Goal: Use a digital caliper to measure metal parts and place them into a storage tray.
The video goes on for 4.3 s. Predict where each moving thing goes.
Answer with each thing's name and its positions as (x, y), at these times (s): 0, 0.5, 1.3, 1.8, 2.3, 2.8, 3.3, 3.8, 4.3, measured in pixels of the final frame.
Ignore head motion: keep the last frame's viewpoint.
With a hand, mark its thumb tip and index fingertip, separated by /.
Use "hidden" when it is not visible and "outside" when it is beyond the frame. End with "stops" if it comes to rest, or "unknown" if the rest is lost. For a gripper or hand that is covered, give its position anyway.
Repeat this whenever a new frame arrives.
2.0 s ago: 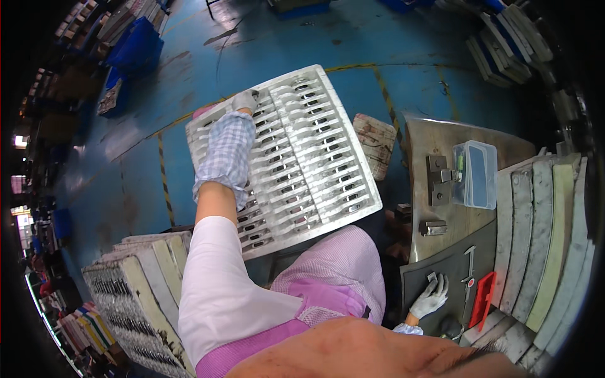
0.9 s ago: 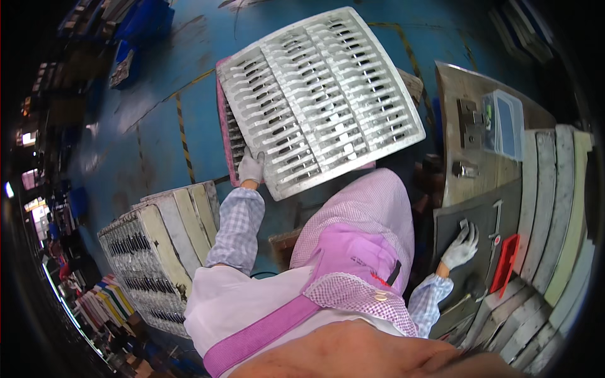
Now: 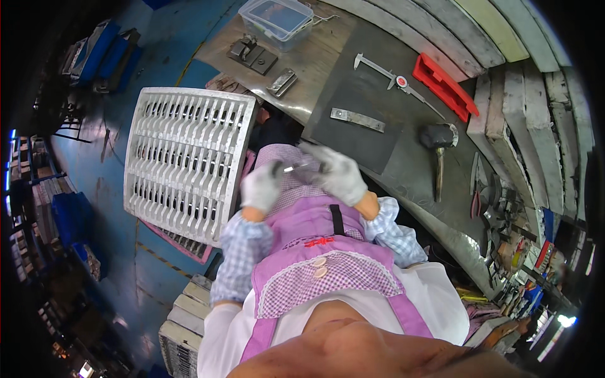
black rubber mallet: (440, 146) (440, 146) (440, 146) (439, 140) (377, 120) (443, 144) stops
steel caliper with red dial: (400, 82) (400, 82) (400, 82) (400, 82) (400, 82) (400, 82) (400, 82) (397, 81) (378, 136)
shiny metal handle: (292, 169) (339, 117) (352, 125) (357, 123) (355, 125) (353, 126) (356, 124) (367, 122) (299, 134)
left hand: (278, 169)/(275, 165) (319, 132)/(322, 120) (339, 137)/(328, 111) (341, 134)/(330, 108) (335, 143)/(328, 117) (339, 139)/(331, 111) (342, 138)/(334, 110) (361, 127)/(361, 116) (319, 132)/(332, 127)
right hand: (313, 171)/(309, 151) (355, 120)/(354, 119) (374, 136)/(375, 128) (429, 153)/(436, 145) (377, 152)/(381, 147) (378, 139)/(380, 128) (372, 136)/(378, 120) (395, 94)/(400, 77) (385, 148)/(371, 121)

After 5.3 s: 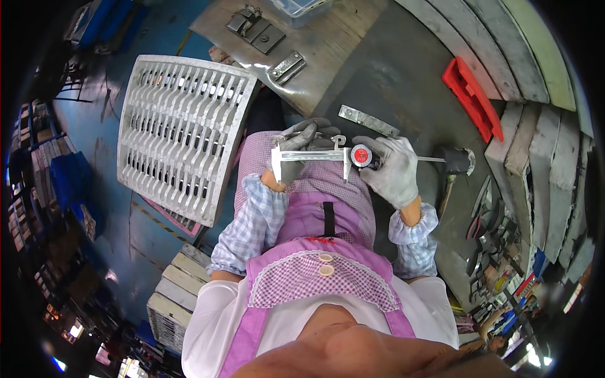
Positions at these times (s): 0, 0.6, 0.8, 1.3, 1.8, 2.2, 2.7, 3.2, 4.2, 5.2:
black rubber mallet: (455, 168) (455, 168) (455, 168) (455, 168) (448, 151) (413, 149) (444, 140) stops
steel caliper with red dial: (360, 156) (419, 68) stops
shiny metal handle: hidden (228, 174) (322, 151) (350, 114) (368, 123) (356, 119) (364, 124) (368, 122) hidden hidden
shiny metal handle: hidden hidden hidden hidden hidden hidden hidden hidden (213, 185) (370, 124)
left hand: (308, 125)/(324, 122) (234, 176)/(228, 173) (314, 155)/(311, 146) (335, 130)/(335, 108) (348, 132)/(345, 105) (347, 134)/(344, 104) (346, 133)/(343, 105) (354, 137)/(348, 106) (214, 191)/(211, 188) (347, 132)/(348, 105)
right hand: (365, 170)/(363, 147) (400, 99)/(399, 84) (331, 156)/(330, 137) (372, 123)/(371, 118) (435, 166)/(440, 167) (412, 172)/(420, 159) (384, 137)/(389, 127) (377, 141)/(382, 119) (303, 158)/(292, 149) (389, 134)/(389, 124)

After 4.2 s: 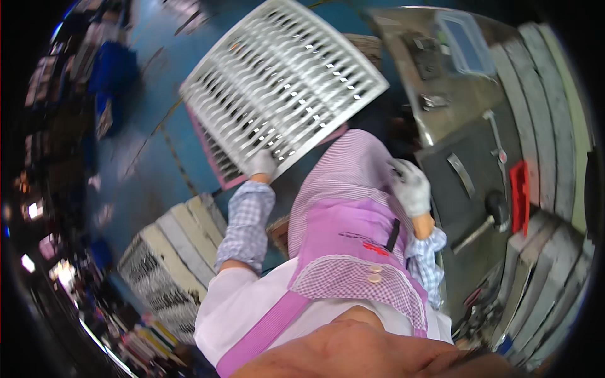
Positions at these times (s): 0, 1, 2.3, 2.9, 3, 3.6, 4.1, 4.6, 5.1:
black rubber mallet: (493, 215) (493, 215) (493, 215) (493, 215) (493, 215) (493, 215) (493, 215) (487, 212) (457, 200)
shiny metal handle: (275, 152) (454, 177) hidden hidden hidden hidden hidden hidden hidden
shiny metal handle: hidden hidden (271, 146) (395, 168) (417, 173) (449, 166) (451, 175) (462, 184) (453, 186)
left hand: (274, 158)/(271, 153) (436, 174)/(450, 155) (268, 154)/(270, 142) (388, 170)/(391, 159) (412, 178)/(416, 169) (433, 171)/(445, 155) (434, 175)/(446, 154) (460, 189)/(463, 177) (442, 179)/(436, 174)
right hand: (397, 175)/(393, 163) (462, 191)/(465, 185) (410, 180)/(407, 170) (402, 176)/(406, 163) (420, 179)/(424, 169) (457, 179)/(455, 174) (457, 195)/(463, 189) (475, 223)/(486, 225) (464, 237)/(469, 228)

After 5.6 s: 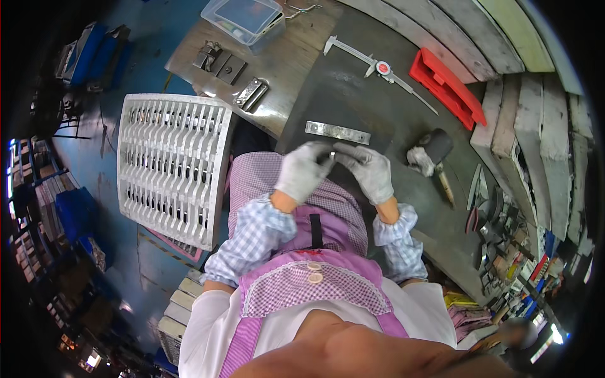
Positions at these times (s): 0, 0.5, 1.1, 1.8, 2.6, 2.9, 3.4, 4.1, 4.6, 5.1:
shiny metal handle: (333, 155) (327, 131) (334, 137) hidden hidden hidden hidden hidden hidden hidden
shiny metal handle: hidden hidden hidden hidden (190, 208) (305, 160) (325, 128) (339, 132) hidden hidden
left hand: (329, 160)/(322, 147) (322, 148)/(317, 122) unknown
right hand: (340, 160)/(340, 146) (348, 137)/(346, 130) (358, 147)/(360, 136) (297, 167)/(283, 156) (258, 196)/(252, 186) (305, 163)/(308, 150) (334, 133)/(333, 127) (361, 145)/(365, 129) (291, 180)/(279, 172) (301, 203)/(303, 193)

